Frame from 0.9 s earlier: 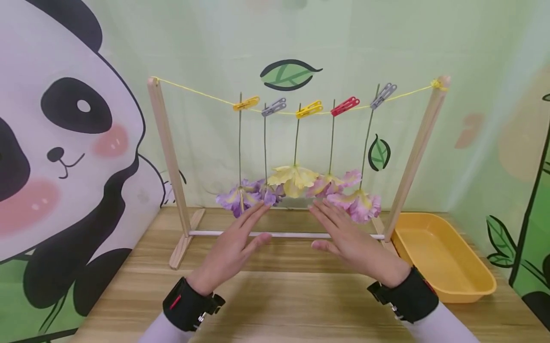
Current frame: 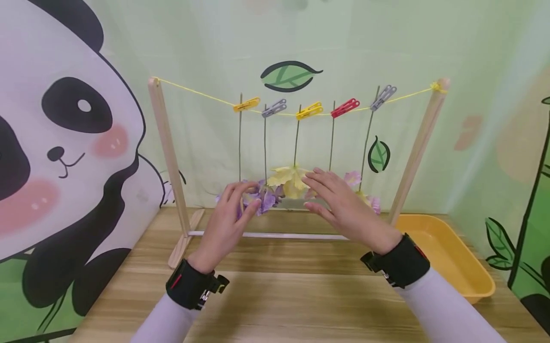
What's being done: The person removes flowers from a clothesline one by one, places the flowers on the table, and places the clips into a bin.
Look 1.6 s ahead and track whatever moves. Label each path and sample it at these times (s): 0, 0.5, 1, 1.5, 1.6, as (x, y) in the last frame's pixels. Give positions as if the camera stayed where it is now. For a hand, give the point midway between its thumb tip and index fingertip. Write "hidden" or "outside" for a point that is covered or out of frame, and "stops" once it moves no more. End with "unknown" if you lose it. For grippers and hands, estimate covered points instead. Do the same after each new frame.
left hand: (257, 190) (251, 176) (245, 162) (237, 144) (236, 143)
right hand: (299, 192) (292, 174) (293, 152) (278, 116) (274, 111)

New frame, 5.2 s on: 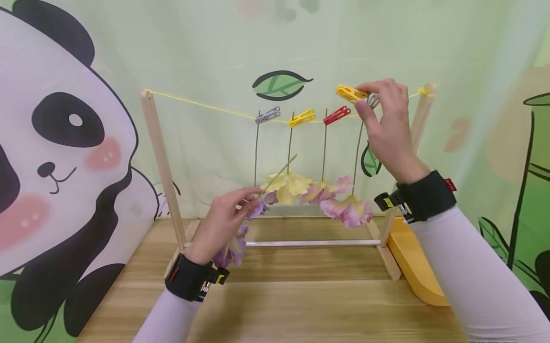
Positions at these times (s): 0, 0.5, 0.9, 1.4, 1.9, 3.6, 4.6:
purple flower: (232, 249) (229, 267) (236, 270) (215, 259) (203, 268) (210, 269) (210, 269)
yellow clothespin: (351, 93) (409, 121) (440, 147) (448, 173) (430, 187) (411, 256) (411, 256)
left hand: (259, 197) (266, 214) (273, 226) (276, 242) (270, 250) (269, 262) (273, 232)
right hand: (345, 103) (399, 127) (427, 150) (435, 175) (418, 190) (396, 235) (367, 200)

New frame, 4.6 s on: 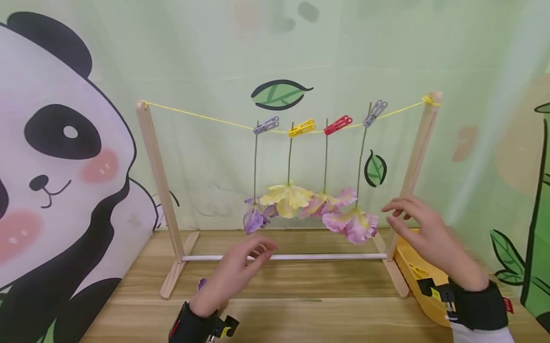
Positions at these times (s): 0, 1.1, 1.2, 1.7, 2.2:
left hand: (272, 245) (268, 224) (267, 219) (254, 187) (252, 165)
right hand: (371, 212) (314, 215) (310, 210) (291, 165) (279, 135)

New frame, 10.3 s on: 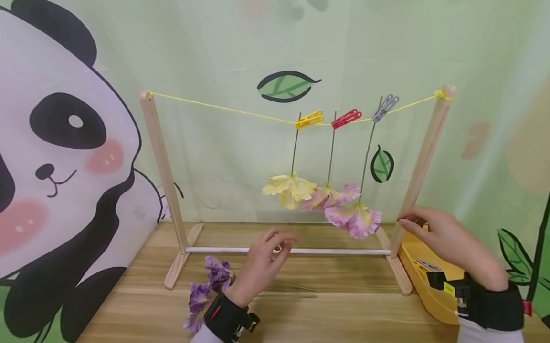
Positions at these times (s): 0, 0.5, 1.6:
left hand: (291, 237) (285, 217) unknown
right hand: (384, 217) (349, 196) unknown

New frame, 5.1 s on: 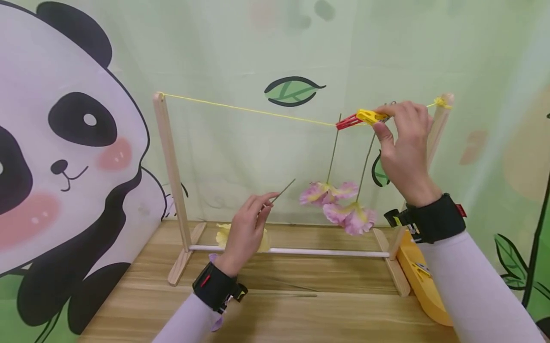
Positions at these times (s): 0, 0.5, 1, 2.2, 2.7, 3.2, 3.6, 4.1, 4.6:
yellow flower: (226, 236) (224, 241) (225, 246) (234, 258) stops
yellow clothespin: (370, 117) (410, 144) (446, 174) (429, 246) (427, 251) (425, 258) stops
left hand: (272, 197) (276, 221) (279, 236) (277, 264) (276, 267) (279, 258) (287, 249) (290, 240) (290, 213)
right hand: (362, 120) (398, 147) (431, 175) (418, 238) unknown

